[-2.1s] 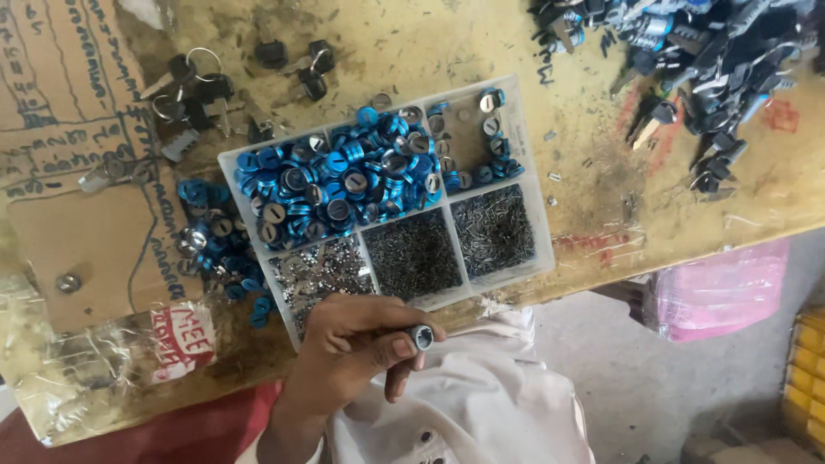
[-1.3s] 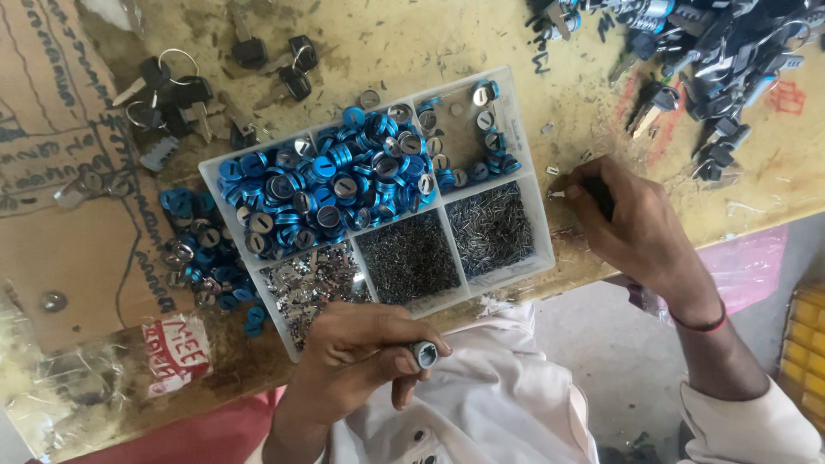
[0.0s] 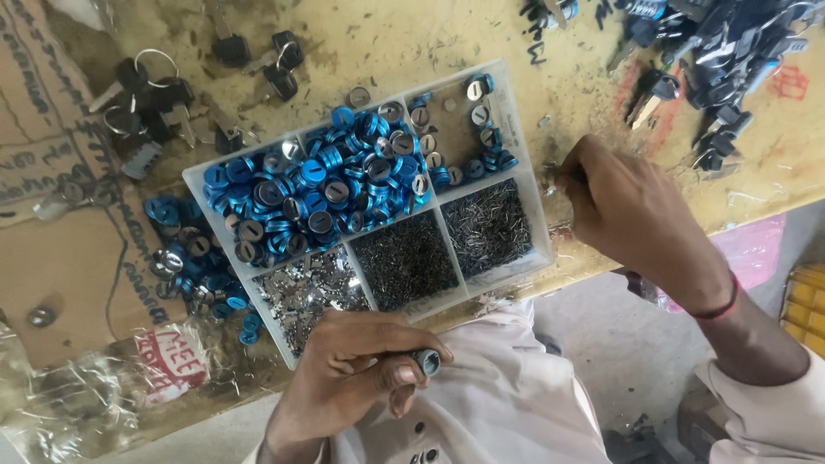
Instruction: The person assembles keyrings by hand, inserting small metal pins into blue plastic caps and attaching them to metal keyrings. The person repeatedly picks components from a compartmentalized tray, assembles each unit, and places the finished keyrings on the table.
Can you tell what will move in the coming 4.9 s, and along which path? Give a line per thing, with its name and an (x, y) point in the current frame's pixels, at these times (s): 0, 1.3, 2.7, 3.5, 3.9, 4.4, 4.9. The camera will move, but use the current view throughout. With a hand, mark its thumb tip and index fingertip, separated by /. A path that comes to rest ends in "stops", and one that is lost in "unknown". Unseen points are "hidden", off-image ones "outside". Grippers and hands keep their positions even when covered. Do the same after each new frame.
grey metal lock cylinder: (428, 362) (394, 402) (423, 390) (461, 364) (456, 376) (447, 372) (434, 369)
black-headed keys on a ring: (576, 178) (606, 175) (621, 177) (637, 169) stops
tiny metal insert: hidden hidden hidden (472, 352) (466, 357) (443, 372) hidden
left hand: (418, 364)/(436, 352) (390, 413)/(407, 389) (410, 394)/(432, 386) (446, 371)/(470, 354) (436, 377)/(460, 372) (431, 374)/(453, 370) (418, 359)/(440, 341)
right hand: (564, 179)/(576, 172) (581, 187)/(587, 174) (598, 183)/(604, 174) (495, 354)/(481, 340) (481, 355)/(467, 347) (466, 374)/(447, 357) (462, 389)/(425, 368)

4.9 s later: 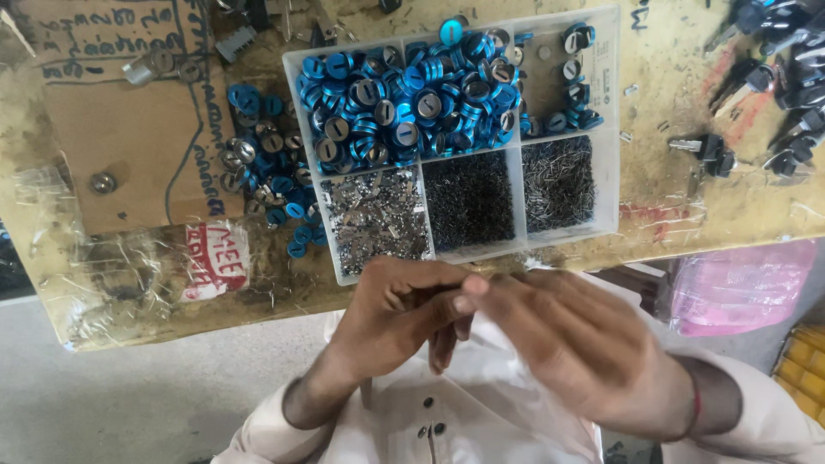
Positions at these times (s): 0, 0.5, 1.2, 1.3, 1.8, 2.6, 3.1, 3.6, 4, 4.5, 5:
grey metal lock cylinder: (482, 307) (471, 300) (451, 308) (457, 303) (461, 305) (482, 307) (490, 315) (470, 324) (475, 330) (481, 317) (487, 313)
blue slotted lock cap: hidden hidden hidden hidden hidden (562, 234) (503, 292) (484, 323) (485, 333) (491, 318) (493, 316)
left hand: (466, 296)/(489, 286) (463, 302)/(481, 274) (428, 300)/(453, 294) (431, 297)/(455, 292) (438, 296)/(462, 292) (459, 296)/(483, 295) (477, 311)/(496, 308) (462, 329)/(450, 286) (472, 333)/(459, 295) (485, 317)/(502, 299) (469, 319)/(487, 297)
right hand: (513, 327)/(493, 289) (496, 306)/(524, 279) (538, 107)/(553, 84) (541, 120)/(555, 88) (555, 80)/(564, 61) (565, 253)/(563, 218) (520, 291)/(514, 286) (502, 317)/(506, 310) (500, 337)/(501, 327) (510, 321)/(503, 238) (692, 156)/(697, 130)

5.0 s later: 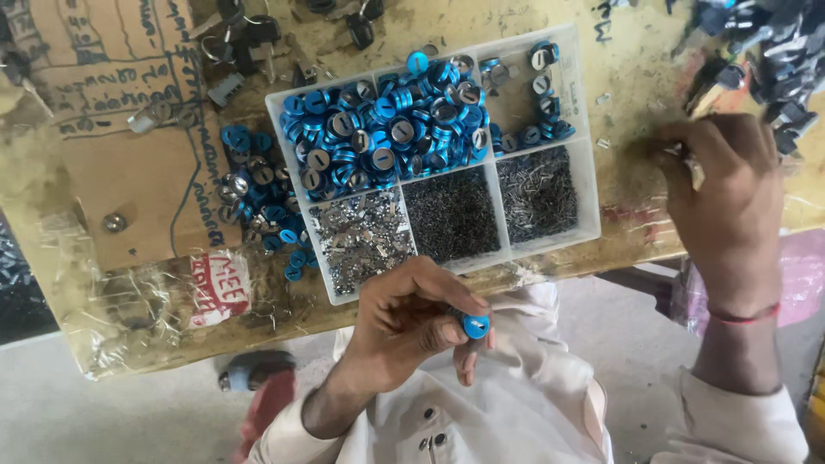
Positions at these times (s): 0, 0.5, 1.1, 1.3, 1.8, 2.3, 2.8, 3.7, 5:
grey metal lock cylinder: (470, 324) (471, 314) (464, 331) (465, 306) (462, 305) hidden hidden hidden hidden
black-headed keys on a ring: (678, 150) (604, 225) (493, 339) (487, 305) (491, 307) hidden hidden hidden hidden
blue slotted lock cap: (477, 326) (478, 316) (473, 330) (475, 306) (471, 306) hidden hidden hidden hidden
grey metal lock cylinder: hidden hidden hidden hidden hidden hidden hidden (603, 220) (445, 288)
black-headed keys on a ring: hidden hidden hidden hidden hidden hidden hidden (667, 212) (632, 257)
blue slotted lock cap: hidden hidden hidden hidden hidden hidden hidden (632, 207) (455, 289)
left hand: (453, 331)/(471, 307) (457, 321)/(469, 301) (457, 320)/(465, 311) (455, 301)/(455, 291) (445, 304)/(448, 273) (439, 298)/(432, 233) (443, 289)/(457, 261) (465, 296)/(473, 234) (435, 280)/(458, 277)
right hand: (671, 156)/(672, 131) (637, 232)/(636, 228) (476, 341)/(445, 323) (494, 337)/(459, 262) (537, 329)/(479, 269) (744, 8)/outside (637, 1)/outside (612, 220)/(622, 177) (603, 270)/(580, 235)

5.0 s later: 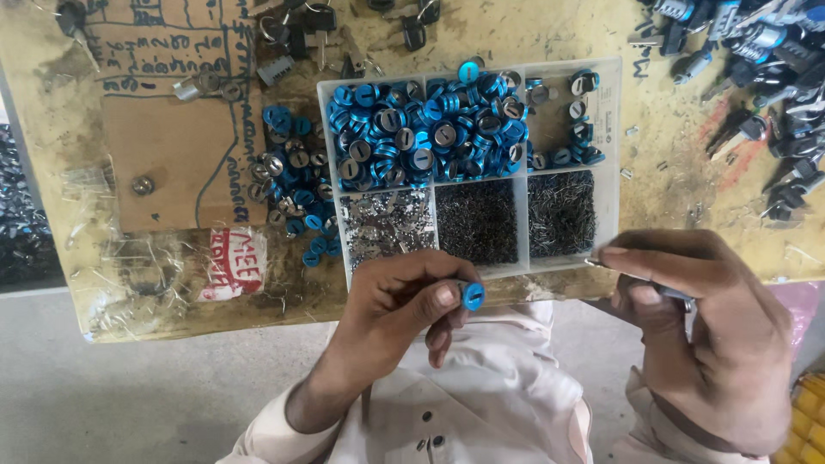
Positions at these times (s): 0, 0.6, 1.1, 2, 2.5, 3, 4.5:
grey metal lock cylinder: (463, 294) (465, 294) (450, 306) (411, 306) (340, 277) (276, 251) (368, 311)
black-headed keys on a ring: (651, 286) (491, 289) (463, 306) hidden hidden hidden hidden
blue slotted lock cap: (473, 296) (476, 296) (460, 304) (418, 304) (350, 273) (287, 240) hidden
left hand: (455, 285)/(476, 285) (463, 302)/(480, 279) (445, 307)/(468, 292) (404, 310)/(425, 283) (344, 284)/(361, 257) (259, 269)/(289, 238) (353, 309)/(377, 291)
right hand: (619, 295)/(605, 259) (547, 326)/(509, 286) (529, 324)/(489, 292) (476, 293)/(441, 280) (392, 291)/(356, 252) (314, 250)/(293, 209) (398, 318)/(389, 302)

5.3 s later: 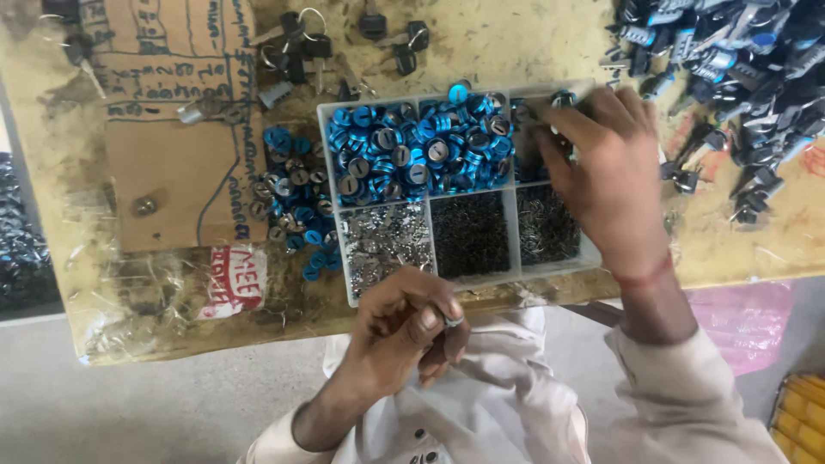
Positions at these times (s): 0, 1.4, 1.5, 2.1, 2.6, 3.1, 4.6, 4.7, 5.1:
grey metal lock cylinder: (452, 320) (473, 325) (467, 324) (468, 320) (474, 309) (467, 316) hidden hidden hidden
black-headed keys on a ring: (681, 177) (681, 177) (681, 177) (682, 168) (620, 265) (494, 320) hidden hidden hidden
left hand: (428, 313)/(448, 308) (463, 320)/(472, 303) (462, 322)/(465, 285) (459, 314)/(477, 306) (462, 306)/(479, 295) (456, 310)/(467, 295) (441, 294)/(459, 275) (446, 292)/(463, 267) (480, 291)/(490, 276)
right hand: (550, 142)/(547, 118) (494, 313)/(498, 304) (489, 320)/(495, 305) (642, 186)/(648, 175) (633, 237)/(618, 236) (507, 312)/(489, 288) unknown

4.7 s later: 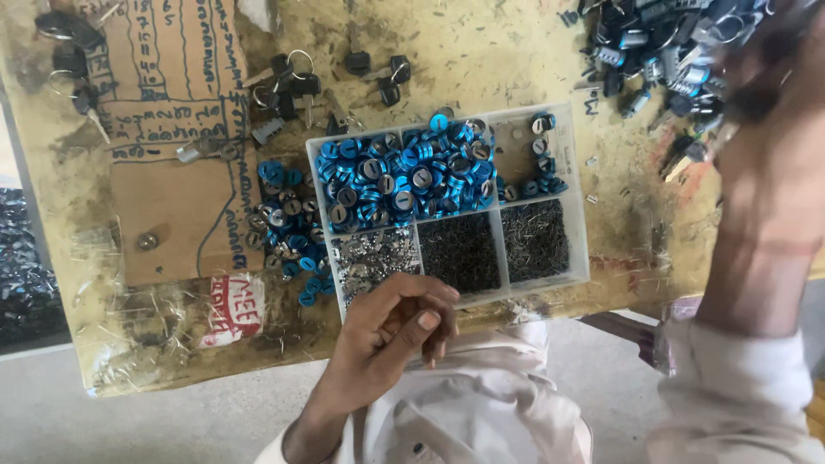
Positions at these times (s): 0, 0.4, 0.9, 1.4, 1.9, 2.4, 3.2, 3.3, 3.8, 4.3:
lock cylinder with blue cap: hidden (479, 302) (473, 315) (466, 325) (472, 324) (477, 335) (458, 349) (451, 344) (442, 299) (445, 301)
black-headed keys on a ring: hidden (516, 297) (531, 310) (547, 323) (564, 337) (543, 341) (513, 333) (512, 330) (496, 334) hidden
left hand: (437, 313)/(454, 288) (470, 312)/(480, 296) (467, 314)/(475, 309) (454, 319)/(464, 314) (457, 330)/(473, 319) (458, 342)/(480, 325) (449, 355)/(469, 340) (441, 349)/(459, 332) (438, 307)/(457, 294) (440, 307)/(457, 295)

